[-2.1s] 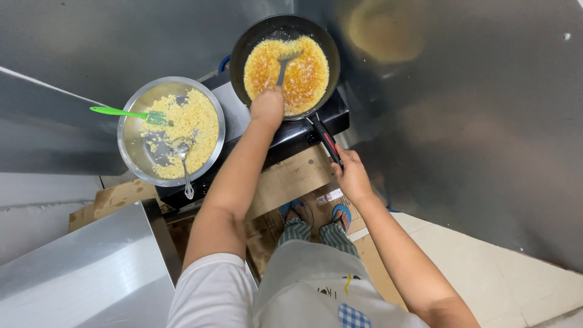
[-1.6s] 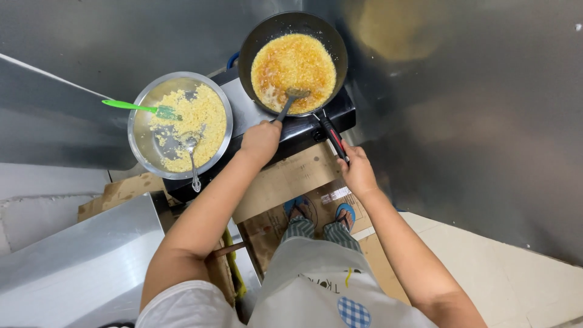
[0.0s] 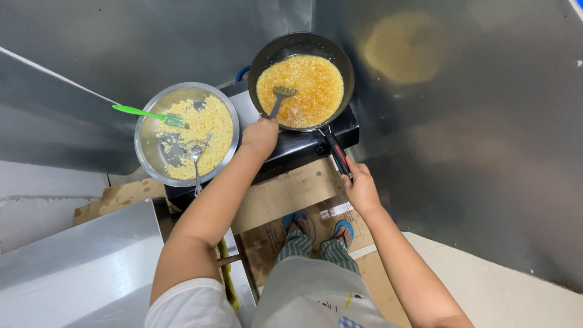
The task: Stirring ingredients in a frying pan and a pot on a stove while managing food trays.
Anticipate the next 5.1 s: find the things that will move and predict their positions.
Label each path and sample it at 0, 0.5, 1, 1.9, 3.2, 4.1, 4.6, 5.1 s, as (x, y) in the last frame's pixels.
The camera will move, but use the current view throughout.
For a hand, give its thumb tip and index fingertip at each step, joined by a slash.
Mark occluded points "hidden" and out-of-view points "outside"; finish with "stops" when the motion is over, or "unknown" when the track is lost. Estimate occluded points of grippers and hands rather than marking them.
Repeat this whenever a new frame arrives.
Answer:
gray slotted spatula: (280, 99) (285, 127) (288, 89) (295, 120) (290, 95) (304, 98) stops
left hand: (268, 129)/(269, 128) (273, 155)/(275, 154) (282, 114)/(281, 115) (275, 147)/(279, 146) (283, 122)/(284, 122) (295, 124)/(296, 125) stops

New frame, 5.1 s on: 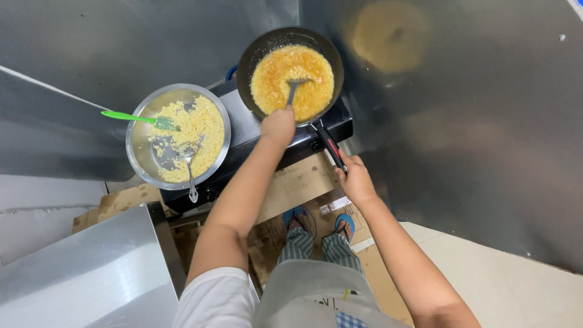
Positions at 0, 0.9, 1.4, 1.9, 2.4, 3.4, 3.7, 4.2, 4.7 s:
gray slotted spatula: (293, 89) (296, 100) (296, 95) (295, 93) (269, 110) (285, 68) (283, 85) (268, 109) (278, 110)
left hand: (286, 115)/(287, 116) (292, 126)/(293, 127) (291, 121)/(292, 122) (290, 122)/(292, 122) (248, 126)/(251, 130) (275, 91)/(274, 89) (269, 108)/(272, 109) (248, 125)/(252, 128) (258, 129)/(263, 130)

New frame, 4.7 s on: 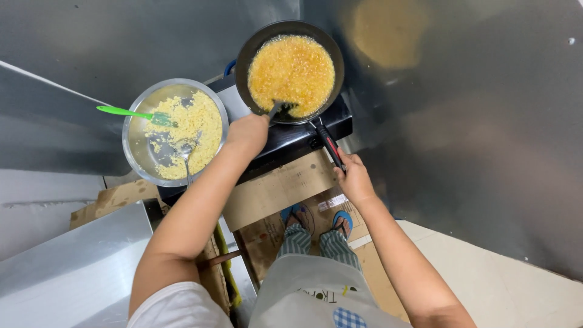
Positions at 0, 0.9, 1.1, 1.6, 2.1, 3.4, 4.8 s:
gray slotted spatula: (276, 108) (294, 75) (298, 91) (272, 111) (280, 106) (270, 109) (293, 71)
left hand: (256, 127)/(261, 128) (285, 99)/(285, 99) (281, 113)/(286, 116) (251, 127)/(255, 132) (265, 128)/(269, 131) (253, 131)/(259, 132) (288, 97)/(287, 97)

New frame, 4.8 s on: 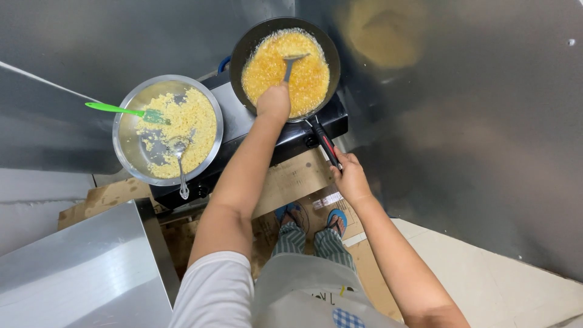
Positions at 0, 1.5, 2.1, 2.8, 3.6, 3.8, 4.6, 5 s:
gray slotted spatula: (289, 67) (284, 78) (266, 82) (258, 108) (274, 63) (284, 69) (260, 104) (264, 109)
left hand: (283, 93)/(283, 92) (267, 102)/(271, 100) (251, 109)/(255, 107) (238, 124)/(243, 125) (266, 87)/(266, 86) (276, 92)/(277, 92) (245, 125)/(246, 121) (250, 135)/(249, 129)

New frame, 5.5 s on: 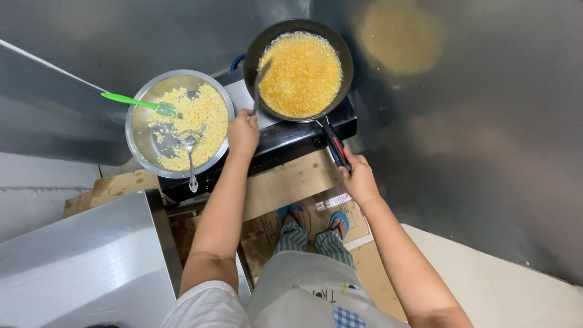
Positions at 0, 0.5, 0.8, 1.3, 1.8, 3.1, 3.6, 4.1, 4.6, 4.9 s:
gray slotted spatula: (257, 85) (276, 102) (281, 101) (276, 101) (272, 95) (279, 108) (150, 240) outside outside outside
left hand: (254, 116)/(253, 114) (270, 141)/(269, 136) (273, 148)/(271, 140) (269, 148)/(266, 140) (262, 147)/(259, 139) (270, 157)/(272, 153) (162, 314)/(166, 302) outside (183, 233)/(163, 221) (156, 143)/(140, 129)
right hand: (340, 169)/(344, 149) (341, 168)/(345, 147) (342, 167)/(346, 146) (342, 166)/(347, 146) (341, 167)/(345, 147) (341, 173)/(346, 149) (346, 167)/(349, 143) (351, 164)/(358, 139) (275, 197)/(269, 176) (210, 190)/(221, 173)

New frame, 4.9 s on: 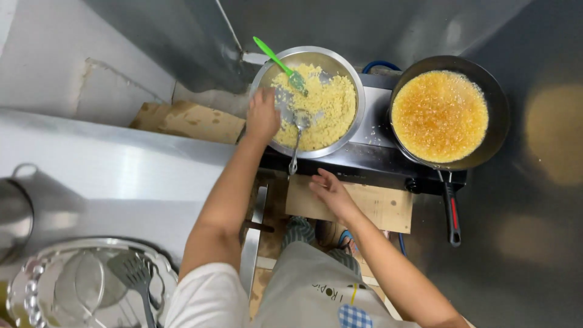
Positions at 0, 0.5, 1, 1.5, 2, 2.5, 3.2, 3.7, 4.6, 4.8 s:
green silicone spatula: (281, 66) (285, 68) (290, 86) (297, 104) (270, 70) (291, 90) (284, 86) (266, 127) (281, 93) (259, 94)
metal spoon: (299, 136) (305, 133) (323, 128) (333, 125) (329, 121) (327, 120) (333, 117) (328, 116) (336, 114) (333, 114)
left hand: (279, 110)/(273, 90) (265, 62)/(272, 48) (273, 98)/(270, 95) (283, 116)/(279, 119) (251, 87)/(257, 73) (269, 92)/(272, 94) (261, 90)/(264, 92) (254, 122)/(254, 123) (264, 101)/(266, 100) (246, 101)/(249, 98)
right hand: (311, 184)/(321, 171) (297, 158)/(302, 158) (327, 149)/(330, 149) (340, 152)/(344, 150) (339, 149)/(340, 151) (336, 148)/(337, 151) (341, 146)/(339, 150) stops

